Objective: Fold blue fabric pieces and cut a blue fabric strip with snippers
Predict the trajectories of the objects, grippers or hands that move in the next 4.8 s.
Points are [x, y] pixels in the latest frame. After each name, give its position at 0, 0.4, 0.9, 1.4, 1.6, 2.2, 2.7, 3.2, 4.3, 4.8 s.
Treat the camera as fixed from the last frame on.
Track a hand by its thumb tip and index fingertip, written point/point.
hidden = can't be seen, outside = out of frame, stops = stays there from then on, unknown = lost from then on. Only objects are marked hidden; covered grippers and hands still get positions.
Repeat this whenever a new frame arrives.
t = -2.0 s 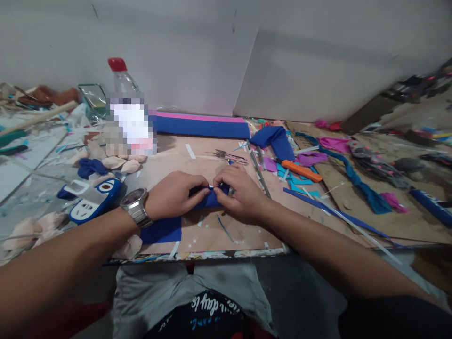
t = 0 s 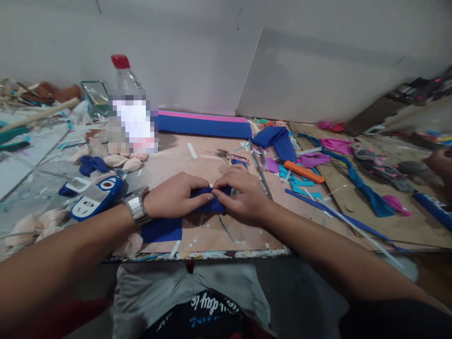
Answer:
left hand: [214, 195]/[209, 201] [214, 191]/[209, 199] [211, 191]/[205, 200] [204, 191]/[204, 199] [212, 187]/[205, 199] [212, 189]/[206, 197] [211, 192]/[208, 196] [211, 193]/[208, 196] [207, 194]/[205, 200] [211, 191]/[203, 199]

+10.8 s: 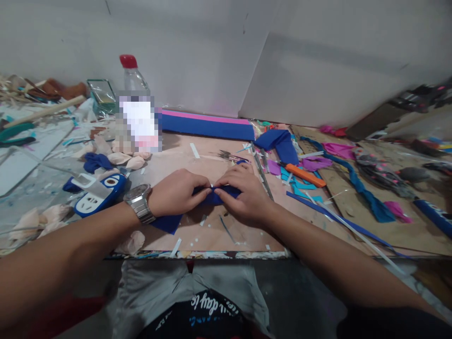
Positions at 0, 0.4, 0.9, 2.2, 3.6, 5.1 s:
left hand: [210, 191]/[206, 196] [205, 194]/[207, 200] [197, 196]/[207, 201] [213, 192]/[205, 200] [211, 189]/[203, 194] [212, 193]/[208, 196]

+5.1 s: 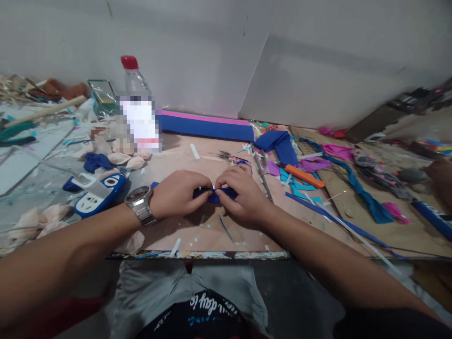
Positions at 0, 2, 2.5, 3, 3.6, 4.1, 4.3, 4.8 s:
blue fabric strip: [214, 198] [224, 198] [224, 198] [223, 194] [215, 195] [214, 197] [212, 200] [206, 202]

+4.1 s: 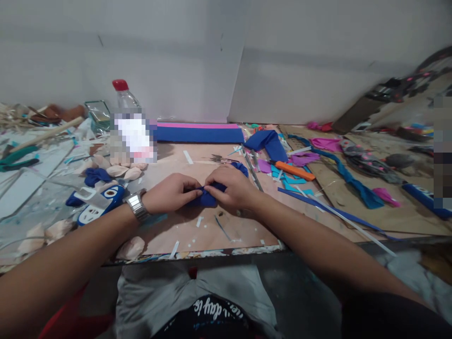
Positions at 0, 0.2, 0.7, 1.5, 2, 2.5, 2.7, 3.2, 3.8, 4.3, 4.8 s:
blue fabric strip: [208, 198] [206, 201] [200, 203] [194, 207] [194, 205] [195, 204] [197, 202] [199, 202] [199, 202] [194, 205] [195, 202]

